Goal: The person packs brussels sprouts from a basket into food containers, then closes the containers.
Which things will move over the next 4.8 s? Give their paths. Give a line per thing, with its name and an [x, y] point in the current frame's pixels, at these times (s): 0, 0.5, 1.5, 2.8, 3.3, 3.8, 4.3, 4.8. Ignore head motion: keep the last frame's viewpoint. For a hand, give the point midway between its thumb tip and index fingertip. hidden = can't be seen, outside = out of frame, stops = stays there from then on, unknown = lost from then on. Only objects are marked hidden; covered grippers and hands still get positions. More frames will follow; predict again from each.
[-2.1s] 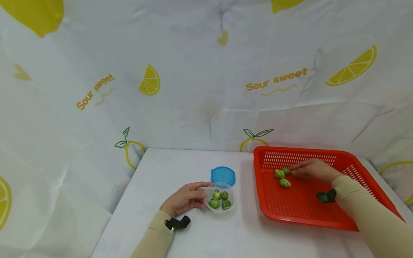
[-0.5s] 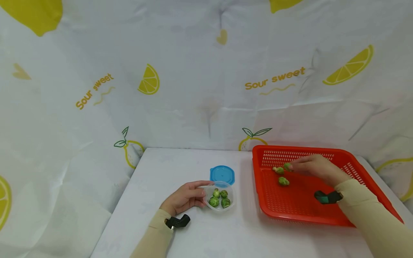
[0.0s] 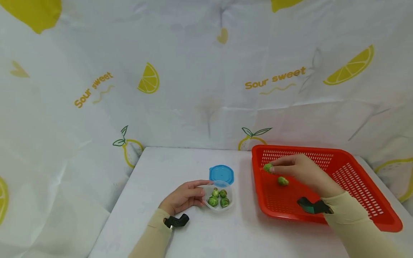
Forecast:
green brussels sprout: [268, 168] [232, 180] [217, 200] [218, 205] stops
right hand: [274, 169] [239, 182] [222, 200] [262, 176] [286, 173] [290, 179] [289, 181] [288, 182]

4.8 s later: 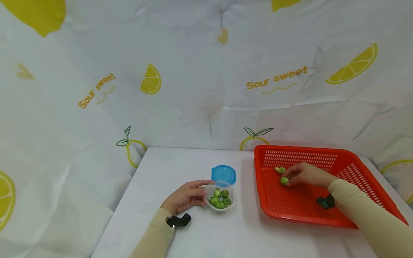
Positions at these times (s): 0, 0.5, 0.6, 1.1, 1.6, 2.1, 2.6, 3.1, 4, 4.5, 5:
round brussels sprout: [285, 181] [289, 177] [291, 176] [294, 170] [277, 170] [235, 178] [216, 188] [214, 189] stops
right hand: [290, 182] [294, 178] [295, 177] [299, 171] [280, 171] [240, 179] [221, 188] [219, 190] [219, 190] [241, 176] [268, 165]

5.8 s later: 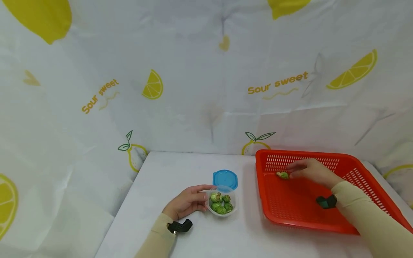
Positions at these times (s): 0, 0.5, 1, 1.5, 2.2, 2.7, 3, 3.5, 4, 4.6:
brussels sprout with pale stem: [283, 175] [283, 175] [282, 175] [282, 175] [281, 174] [282, 168] [275, 170] [250, 179] [225, 189] [224, 196]
right hand: [293, 174] [293, 176] [291, 177] [290, 177] [290, 176] [289, 171] [282, 172] [258, 181] [233, 191] [231, 198]

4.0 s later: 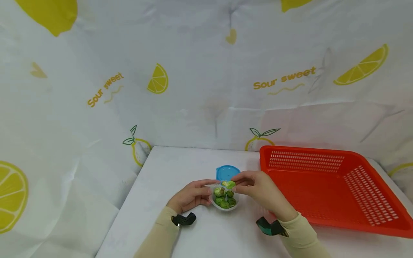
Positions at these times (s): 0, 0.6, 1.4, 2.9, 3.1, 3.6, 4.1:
brussels sprout with pale stem: [229, 185] [228, 192] stops
blue plastic lid: [228, 174] [228, 174] [228, 174] [226, 175] [225, 169] [222, 172] [222, 182]
left hand: [220, 188] [220, 187] [219, 187] [220, 170] [219, 165] [214, 171] [214, 181]
right hand: [237, 187] [235, 194] [238, 174] [247, 170] [247, 168] [244, 171] [243, 183]

